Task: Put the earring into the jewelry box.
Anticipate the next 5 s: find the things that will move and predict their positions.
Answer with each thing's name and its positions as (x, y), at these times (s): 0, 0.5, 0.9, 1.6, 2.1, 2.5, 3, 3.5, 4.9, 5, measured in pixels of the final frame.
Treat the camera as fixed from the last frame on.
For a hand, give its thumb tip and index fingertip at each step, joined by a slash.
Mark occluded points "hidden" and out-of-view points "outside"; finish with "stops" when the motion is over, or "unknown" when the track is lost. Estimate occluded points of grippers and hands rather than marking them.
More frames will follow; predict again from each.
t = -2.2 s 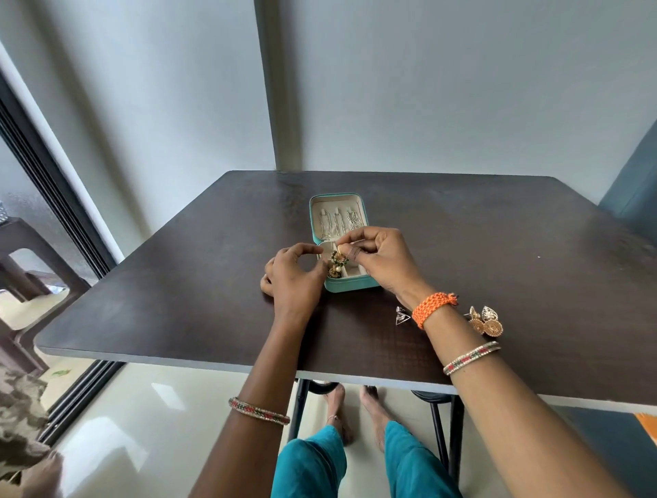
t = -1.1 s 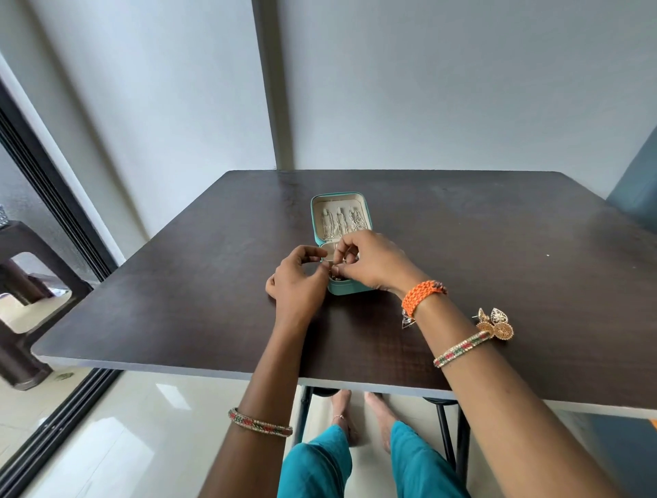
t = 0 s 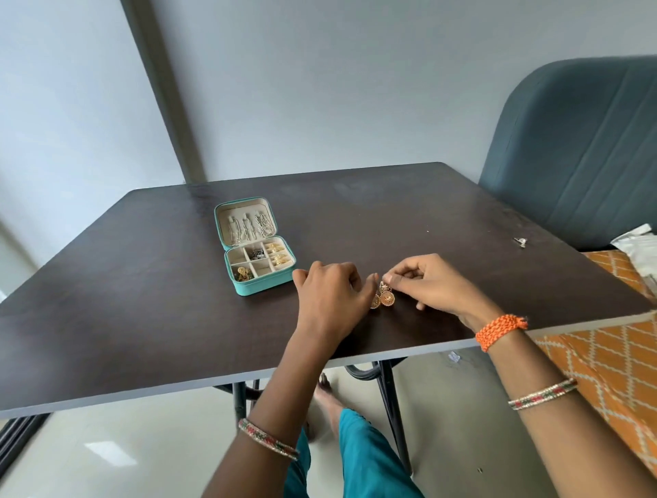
gold bell-shaped earring: (376, 299) (384, 302) (371, 286) (342, 249) (305, 237) (306, 236) (300, 231) (298, 244) (236, 247) (237, 251)
gold bell-shaped earring: (386, 294) (404, 304) (404, 296) (354, 249) (323, 231) (324, 234) (317, 230) (312, 236) (249, 237) (245, 242)
left hand: (373, 270)/(359, 288) (385, 267)/(368, 280) (383, 279)/(377, 285) (334, 237)/(341, 240) (297, 223)/(301, 226) (300, 230)/(296, 216) (294, 227)/(288, 209) (292, 243)/(287, 228) (230, 247)/(230, 244) (231, 251)/(232, 246)
right hand: (379, 277)/(385, 286) (397, 275)/(399, 284) (398, 292)/(411, 302) (355, 242)/(349, 239) (330, 224)/(325, 223) (326, 229)/(319, 230) (322, 223)/(319, 225) (316, 233)/(311, 233) (249, 230)/(246, 229) (244, 238)/(240, 236)

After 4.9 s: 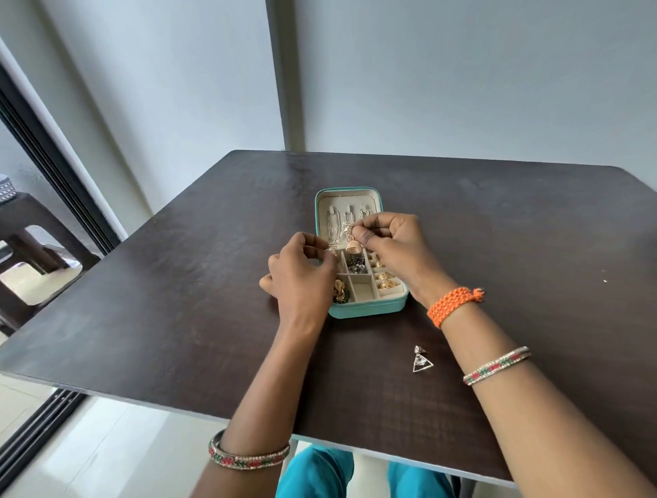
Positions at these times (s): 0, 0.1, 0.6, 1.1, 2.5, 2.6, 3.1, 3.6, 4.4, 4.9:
gold bell-shaped earring: (352, 240) (346, 247) (336, 252) (334, 258) (339, 252) (340, 256) (338, 256) (334, 256) (329, 260) (332, 261)
left hand: (328, 250)/(329, 246) (328, 254)/(330, 248) (324, 256)/(330, 253) (313, 253)/(323, 253) (332, 246)/(332, 254) (334, 251)/(334, 256) (318, 262)/(332, 263) (312, 258)/(323, 252) (310, 257)/(324, 249) (322, 250)/(327, 233)
right hand: (354, 232)/(351, 230) (346, 240)/(342, 239) (338, 242)/(337, 247) (335, 250)/(333, 254) (344, 245)/(340, 250) (346, 251)/(341, 256) (348, 246)/(340, 252) (334, 250)/(336, 252) (333, 253)/(331, 256) (372, 227)/(369, 236)

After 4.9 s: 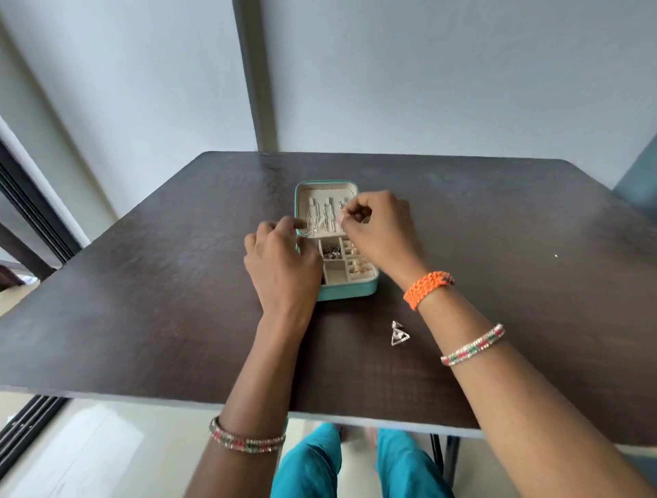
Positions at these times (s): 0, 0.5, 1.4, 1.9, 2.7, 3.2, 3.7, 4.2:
triangular earring: (398, 334) (396, 337) (478, 301) (606, 300) (605, 305) (593, 313) (466, 300) (447, 287)
triangular earring: hidden outside outside outside outside (605, 290) (491, 282) (470, 282)
left hand: (300, 239)/(304, 224) (371, 285)/(384, 286) (480, 294)/(479, 291) (609, 291)/(614, 291) (600, 291)/(613, 285) (587, 294)/(587, 283) (461, 286)/(463, 274) (435, 279)/(449, 266)
right hand: (347, 215)/(344, 224) (388, 327)/(401, 328) (472, 298)/(499, 285) (626, 294)/(636, 286) outside (599, 276)/(596, 275) (489, 271)/(484, 263) (476, 290)/(460, 259)

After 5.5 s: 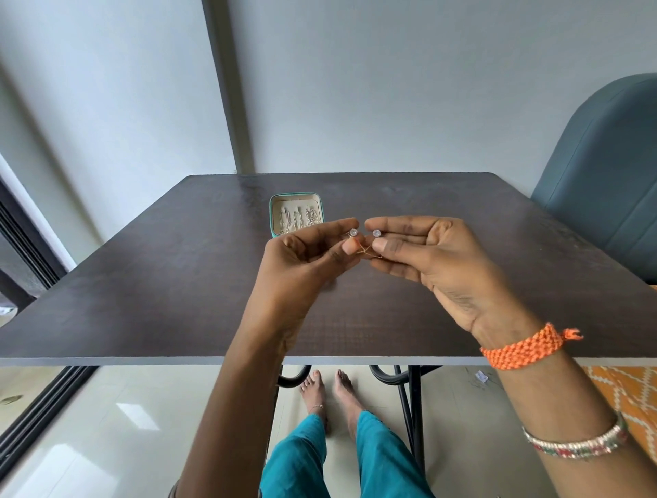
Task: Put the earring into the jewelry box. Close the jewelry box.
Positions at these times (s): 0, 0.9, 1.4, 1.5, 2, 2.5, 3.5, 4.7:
teal jewelry box: (297, 224) (297, 224) (297, 224) (297, 224) (297, 224) (297, 224) (300, 253) (297, 258)
triangular earring: (356, 243) (349, 254) hidden hidden hidden (302, 266) (302, 266) hidden
triangular earring: (375, 244) (357, 257) (313, 230) (313, 230) (308, 239) (303, 256) (302, 263) hidden
left hand: (360, 250)/(361, 225) (350, 249)/(351, 239) (305, 236)/(300, 235) (306, 239)/(303, 241) (304, 251)/(300, 253) (253, 232)/(259, 231) (253, 251)/(273, 226) (251, 242)/(258, 245)
right hand: (377, 244)/(368, 225) (359, 249)/(348, 236) (319, 231)/(319, 224) (317, 231)/(318, 225) (310, 237)/(311, 231) (303, 244)/(304, 234) (332, 239)/(322, 225) (295, 273)/(294, 235)

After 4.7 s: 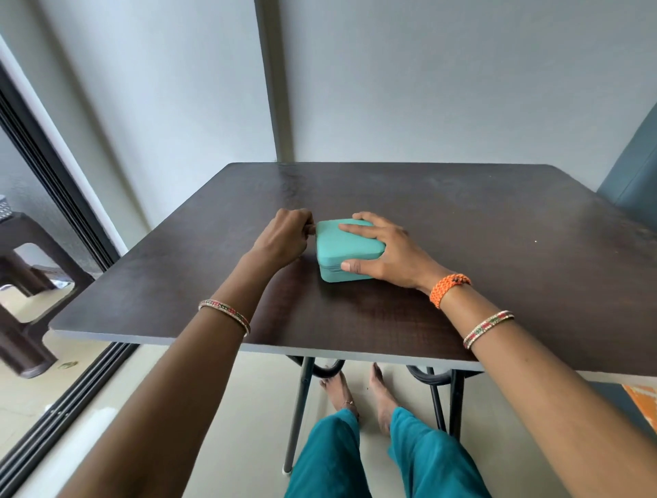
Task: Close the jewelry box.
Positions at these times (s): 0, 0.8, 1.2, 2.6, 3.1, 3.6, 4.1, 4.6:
teal jewelry box: (346, 249) (352, 262) (357, 266) (355, 260) (355, 260) (355, 251) (359, 259) (333, 228)
left hand: (297, 231)/(303, 235) (321, 276)/(325, 279) (321, 233)/(312, 230) (345, 241)/(322, 223) (340, 243)/(321, 224) (341, 245)/(326, 223) (320, 234)/(329, 246) (309, 225)/(305, 222)
right hand: (343, 265)/(342, 226) (339, 265)/(356, 234) (339, 275)/(356, 281) (331, 270)/(338, 282) (396, 250)/(398, 254) (376, 230)/(369, 225) (397, 238)/(383, 244) (354, 235)/(342, 247)

